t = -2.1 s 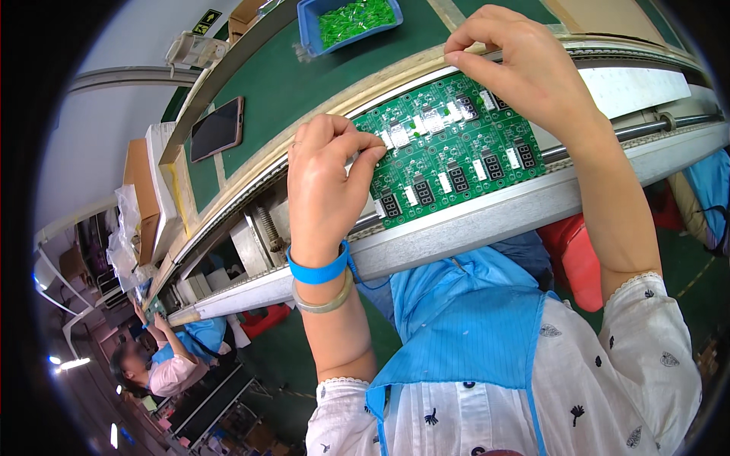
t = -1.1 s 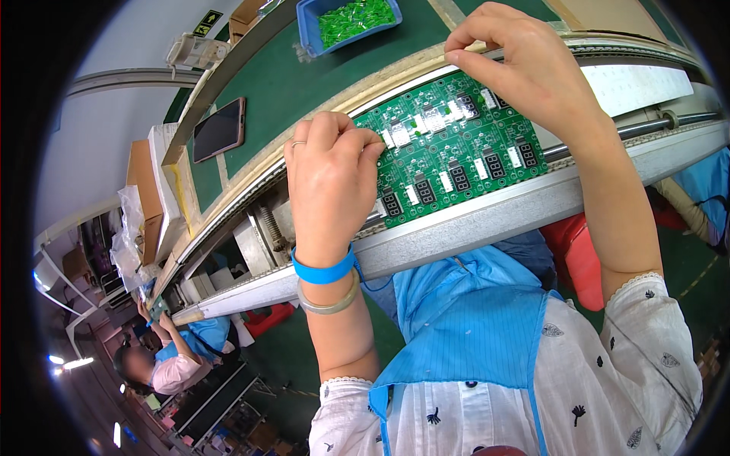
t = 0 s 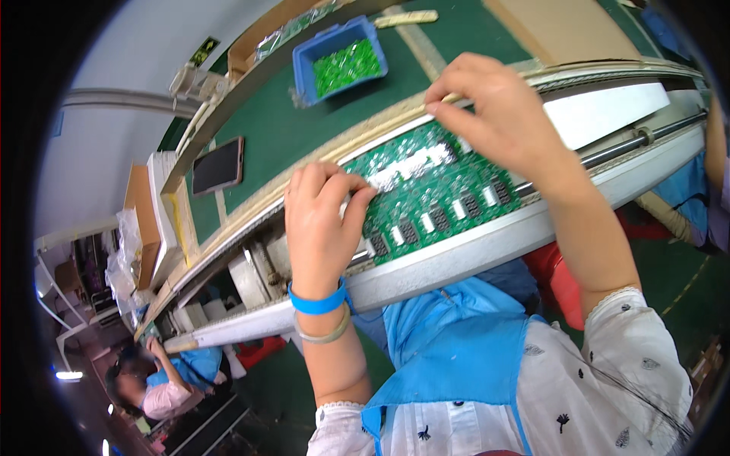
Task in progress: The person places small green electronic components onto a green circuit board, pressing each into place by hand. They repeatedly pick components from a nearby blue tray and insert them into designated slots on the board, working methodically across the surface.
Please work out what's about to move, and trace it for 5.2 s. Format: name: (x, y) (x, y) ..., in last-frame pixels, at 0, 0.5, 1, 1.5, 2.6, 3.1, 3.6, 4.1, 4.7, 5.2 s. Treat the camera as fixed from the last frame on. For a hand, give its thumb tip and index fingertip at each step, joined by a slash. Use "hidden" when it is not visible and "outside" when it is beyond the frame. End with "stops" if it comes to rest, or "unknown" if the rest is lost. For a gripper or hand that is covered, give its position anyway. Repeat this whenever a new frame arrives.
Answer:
small green component: hidden hidden hidden hidden (386, 128) (390, 137) (396, 136) (403, 134) (412, 135) (415, 134)
small green component: hidden hidden hidden hidden (453, 96) (455, 100) (462, 128) (457, 147) stops
left hand: (364, 194)/(356, 189) (326, 90)/(323, 79) (331, 68)/(329, 68) (319, 52)/(316, 51) (373, 136)/(376, 115) (383, 144)/(385, 126) (389, 146)/(388, 129) (396, 146)/(396, 133) (406, 147)/(404, 135) (406, 145)/(406, 135)
right hand: (438, 109)/(441, 102) (362, 71)/(369, 70) (353, 64)/(358, 61) (335, 45)/(338, 42) (459, 96)/(446, 84) (464, 99)/(452, 87) (474, 126)/(461, 117) (476, 145)/(460, 136) (475, 145)/(456, 137) (476, 144)/(474, 135)

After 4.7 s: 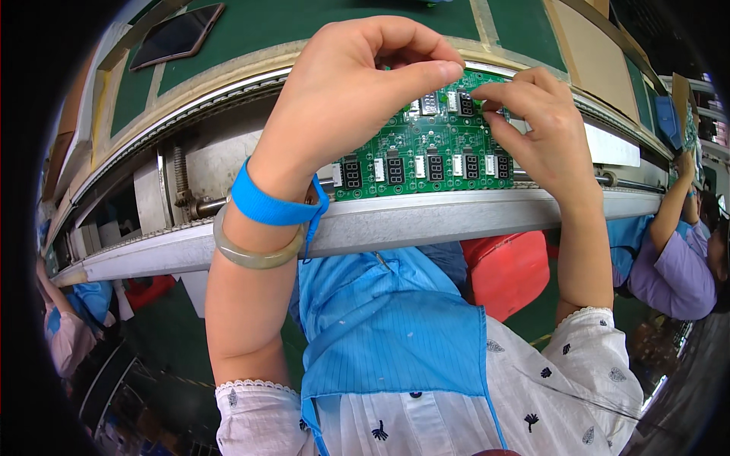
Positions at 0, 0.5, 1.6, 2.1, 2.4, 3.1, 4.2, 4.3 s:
small green component: (462, 67) (465, 68) (444, 90) (436, 104) (435, 104) hidden (429, 109) (429, 109)
left hand: (453, 74)/(445, 64) (455, 72)/(448, 64) (430, 91)/(430, 81) (422, 106)/(424, 95) (423, 105)/(425, 98) unknown
right hand: (494, 113)/(481, 96) (495, 113)/(495, 103) (517, 73)/(518, 72) (521, 76)/(522, 75) (528, 80)/(527, 79) (522, 80)/(522, 79) (533, 85)/(525, 82) (534, 85)/(526, 82)

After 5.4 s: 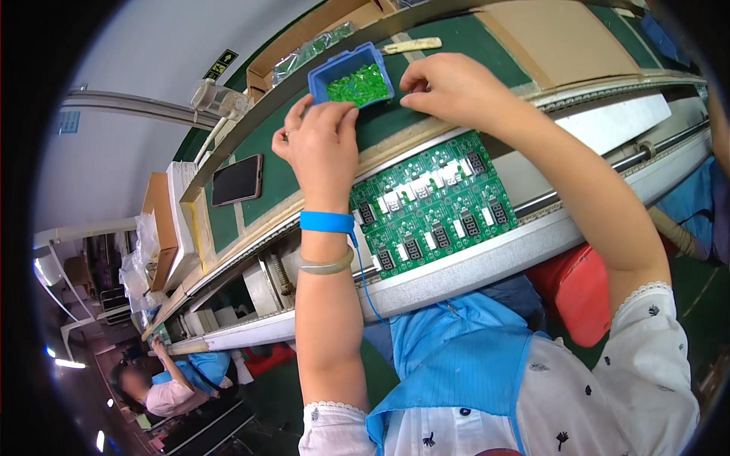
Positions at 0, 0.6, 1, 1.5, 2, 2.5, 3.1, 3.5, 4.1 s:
small green component: hidden hidden hidden hidden (482, 63) (505, 136) (494, 153) stops
left hand: (353, 112)/(350, 107) (349, 111)/(348, 108) (361, 115)/(359, 110) (366, 82)/(361, 80) (370, 81)/(362, 78) (354, 97)/(352, 85) (344, 205)/(348, 189) (340, 208)/(340, 193) (341, 210)/(340, 192)
right hand: (406, 104)/(413, 90) (403, 93)/(408, 88) (440, 72)/(446, 69) (476, 56)/(473, 55) (487, 60)/(478, 55) (513, 138)/(500, 125) (501, 154)/(486, 130) (506, 156)/(483, 126) (505, 153)/(486, 115)

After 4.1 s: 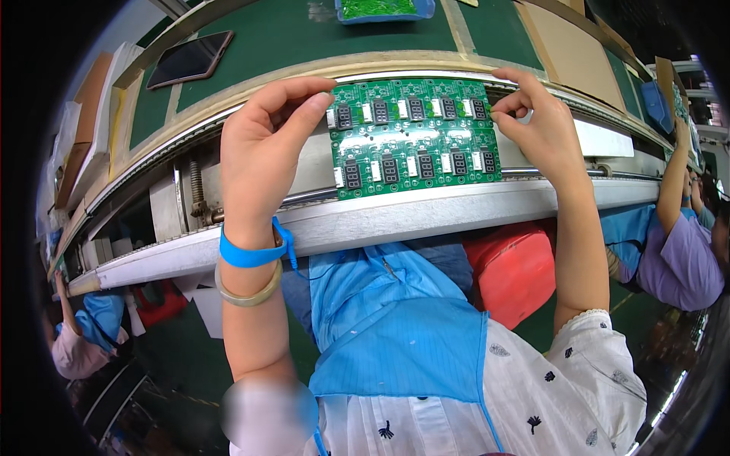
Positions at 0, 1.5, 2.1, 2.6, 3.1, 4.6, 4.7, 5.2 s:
small green component: (490, 112) hidden (461, 9) (448, 21) (402, 59) (406, 117) stops
small green component: hidden (273, 183) hidden hidden (337, 98) (354, 96) stops
left hand: (322, 99)/(326, 81) (174, 123)/(176, 109) (293, 175)/(296, 163) (295, 166)/(293, 163) (334, 104)/(344, 92) (352, 106)/(354, 92) stops
right hand: (501, 114)/(496, 75) outside (470, 7)/outside (459, 25)/(449, 11) (408, 58)/(396, 44) (420, 123)/(406, 105) (418, 124)/(403, 107) (416, 121)/(398, 105)

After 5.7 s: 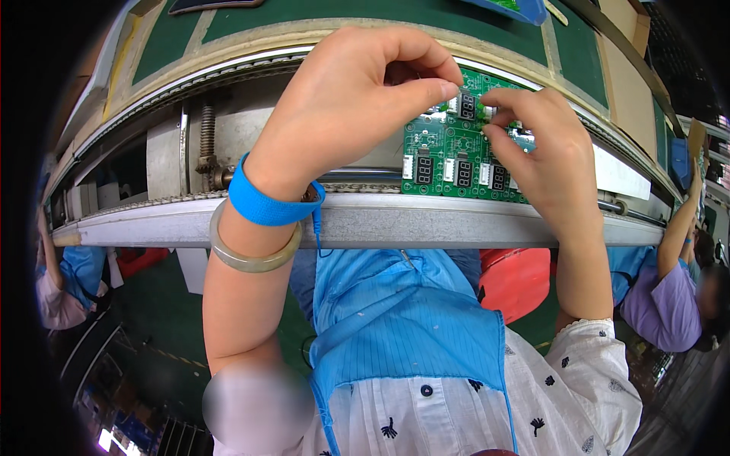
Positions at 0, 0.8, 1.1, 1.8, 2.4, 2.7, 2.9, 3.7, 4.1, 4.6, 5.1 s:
small green component: (485, 113) (511, 117) (511, 117) (511, 117) hidden hidden hidden hidden hidden hidden hidden
small green component: (460, 88) (441, 115) (437, 116) (439, 121) hidden hidden hidden hidden hidden hidden hidden
small green component: hidden hidden hidden hidden hidden hidden hidden hidden (570, 89) (566, 109) (550, 136)
left hand: (443, 97)/(445, 80) (419, 114)/(430, 101) (417, 113)/(431, 100) (421, 120)/(430, 107) outside outside outside (531, 48)/(529, 41) (518, 108)/(519, 87) (507, 107)/(512, 91) (502, 114)/(510, 99)
right hand: (497, 124)/(491, 101) (544, 80)/(543, 67) (552, 82)/(553, 70) (562, 84)/(560, 74) outside outside outside outside (582, 97)/(572, 79) (573, 120)/(569, 101) (557, 144)/(553, 124)

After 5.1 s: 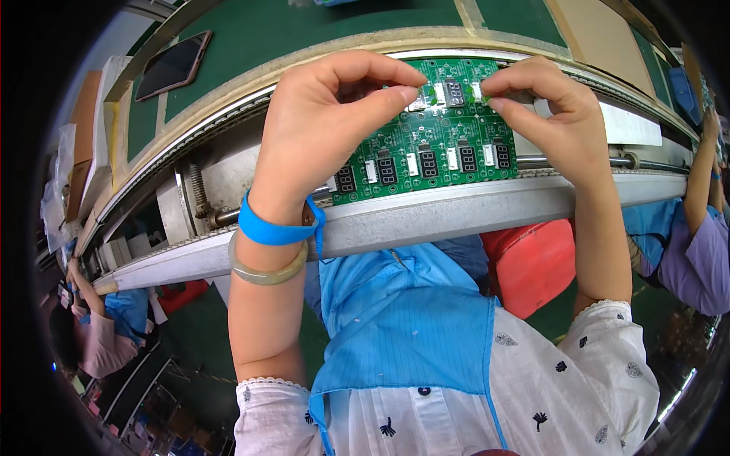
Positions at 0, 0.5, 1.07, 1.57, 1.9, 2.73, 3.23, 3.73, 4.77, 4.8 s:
small green component: (486, 99) (476, 104) (471, 103) (468, 93) (468, 93) hidden hidden hidden hidden hidden
small green component: (423, 90) (420, 94) (420, 94) (425, 101) (432, 108) hidden hidden hidden hidden hidden
left hand: (407, 97)/(415, 78) (402, 102)/(410, 83) (403, 104)/(411, 82) (405, 107)/(417, 91) (414, 110)/(431, 96) (421, 109)/(449, 102) (418, 109)/(445, 97) (348, 29)/(338, 25) (337, 26)/(326, 20) (335, 27)/(324, 21)
right hand: (500, 105)/(487, 85) (491, 110)/(481, 92) (488, 112)/(478, 94) (500, 105)/(492, 74) (504, 103)/(499, 73) (514, 104)/(512, 78) (514, 104)/(508, 77) outside outside outside

